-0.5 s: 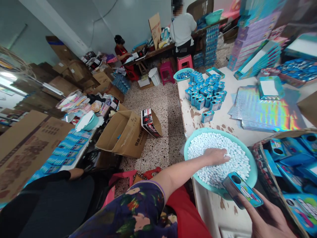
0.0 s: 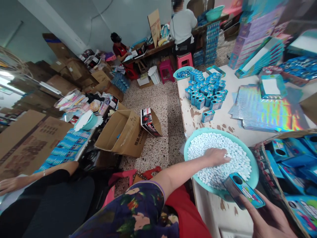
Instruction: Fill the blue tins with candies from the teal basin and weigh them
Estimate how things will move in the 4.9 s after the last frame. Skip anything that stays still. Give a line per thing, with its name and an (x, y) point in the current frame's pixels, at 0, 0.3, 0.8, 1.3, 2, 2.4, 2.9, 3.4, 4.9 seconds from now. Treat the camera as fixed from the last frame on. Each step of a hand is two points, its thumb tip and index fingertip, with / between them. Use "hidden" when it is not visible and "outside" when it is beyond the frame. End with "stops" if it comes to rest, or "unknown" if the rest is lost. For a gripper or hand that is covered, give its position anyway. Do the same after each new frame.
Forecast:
blue candy tin: hidden hidden (244, 172) (245, 172) (244, 172) (241, 169) (256, 192) outside hidden
left hand: (231, 158)/(225, 154) (231, 154)/(228, 154) (237, 140)/(230, 142) (246, 140)/(239, 149) (249, 140)/(237, 147) (242, 139)/(233, 146) (230, 140)/(227, 144) (236, 161)/(225, 149) (236, 140)/(234, 144)

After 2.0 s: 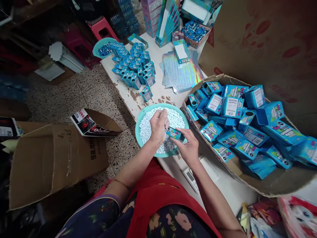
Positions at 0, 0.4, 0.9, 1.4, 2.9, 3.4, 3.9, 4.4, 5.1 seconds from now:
blue candy tin: (175, 134) (173, 133) (185, 143) (213, 176) hidden (215, 178) stops
blue candy tin: hidden hidden hidden hidden (184, 136) (207, 130) (181, 144) (172, 133) (172, 132)
left hand: (167, 108)/(164, 118) (163, 109)/(162, 118) (161, 112)/(162, 117) (175, 124)/(168, 119) (164, 110)/(165, 115) (161, 116)/(162, 120) (162, 113)/(163, 117) (158, 107)/(159, 113) (165, 108)/(165, 117)
right hand: (173, 137)/(175, 129) (172, 138)/(175, 129) (186, 150)/(191, 140) (214, 184)/(221, 181) (179, 139)/(188, 132) (230, 130)/(200, 117) (179, 146)/(184, 130) (169, 136)/(174, 128) (169, 135)/(174, 129)

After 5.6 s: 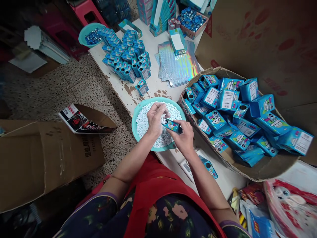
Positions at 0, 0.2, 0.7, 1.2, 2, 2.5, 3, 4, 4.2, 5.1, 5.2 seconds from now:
blue candy tin: (172, 126) (172, 126) (186, 131) (185, 130) (168, 133) (167, 124) (162, 127) (167, 134) (168, 136) stops
left hand: (165, 103)/(164, 108) (165, 103)/(166, 108) (171, 110)/(171, 110) (169, 114)/(168, 115) (169, 110)/(164, 117) unknown
right hand: (169, 128)/(173, 122) (169, 128)/(172, 122) (184, 135)/(191, 127) (184, 133)/(190, 127) (165, 135)/(168, 128) (162, 126)/(170, 120) (155, 125)/(165, 122) (163, 133)/(171, 131) (165, 136)/(172, 133) (165, 141)/(174, 140) (165, 142)/(174, 141)

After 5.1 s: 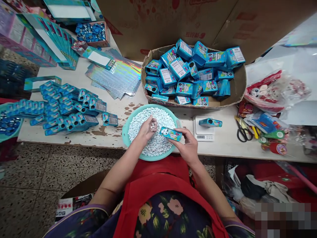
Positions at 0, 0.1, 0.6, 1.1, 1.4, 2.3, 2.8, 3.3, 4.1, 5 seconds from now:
blue candy tin: (171, 134) (170, 135) (190, 148) (203, 149) (206, 151) (197, 152) (200, 151) (207, 151) (204, 151) (209, 148)
left hand: (155, 113)/(155, 120) (155, 114)/(155, 120) (165, 121)/(164, 122) (209, 118)/(211, 121) (212, 119)/(212, 122) (160, 127)/(156, 125) (184, 122)/(181, 124) (210, 120)/(212, 122) (189, 119)/(184, 120) (212, 123)/(214, 119)
right hand: (170, 139)/(175, 131) (171, 139)/(176, 131) (193, 153)/(198, 146) (206, 152)/(211, 148) (211, 153)/(215, 150) (200, 155)/(204, 151) (203, 153)/(207, 150) (211, 153)/(215, 150) (208, 153)/(212, 150) (214, 149)/(218, 147)

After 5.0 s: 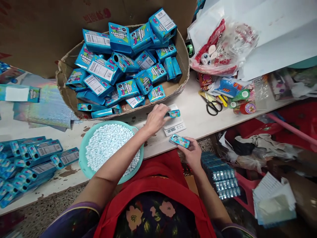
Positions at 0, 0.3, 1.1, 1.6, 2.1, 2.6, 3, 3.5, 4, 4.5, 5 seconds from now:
blue candy tin: (173, 114) (156, 112) (65, 140) stops
blue candy tin: (179, 141) (181, 123) (176, 113) (177, 114) (142, 144) (116, 165) (118, 161) (137, 143) (171, 116) (168, 118) (168, 118)
blue candy tin: (88, 107) (88, 107) (88, 107) (88, 107) (88, 107) (88, 107) (88, 107) (88, 107) (88, 106) (103, 134) (169, 154)
left hand: (169, 117)/(171, 112) (155, 118)/(153, 109) (66, 138)/(51, 152) (91, 137)/(91, 135) (102, 141)/(105, 148) (58, 168)/(77, 175) (48, 169)/(79, 170) (98, 140)/(98, 139) (99, 104)/(92, 109) (88, 149)/(89, 146) (146, 129)/(148, 124)
right hand: (179, 146)/(185, 139) (180, 127)/(188, 120) (191, 132)/(195, 127) (171, 118)/(181, 108) (130, 154)/(135, 141) (109, 170)/(107, 162) (112, 167)/(111, 158) (132, 149)/(132, 139) (166, 118)/(172, 112) (144, 146)/(145, 129) (165, 158)/(170, 146)

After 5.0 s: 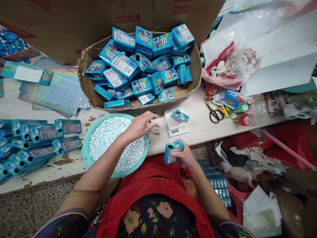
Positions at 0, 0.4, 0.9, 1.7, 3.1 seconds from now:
blue candy tin: (180, 116) (183, 117) (120, 121) (64, 130) (64, 130)
blue candy tin: (173, 151) (178, 151) (177, 146) (159, 147) (124, 153)
left hand: (157, 124)/(159, 120) (177, 120)/(185, 113) (121, 127)/(116, 115) (134, 138)/(136, 131) (92, 144)/(96, 148)
right hand: (170, 154)/(175, 144) (176, 153)/(181, 146) (174, 146)/(179, 140) (155, 149)/(163, 140) (116, 159)/(116, 151)

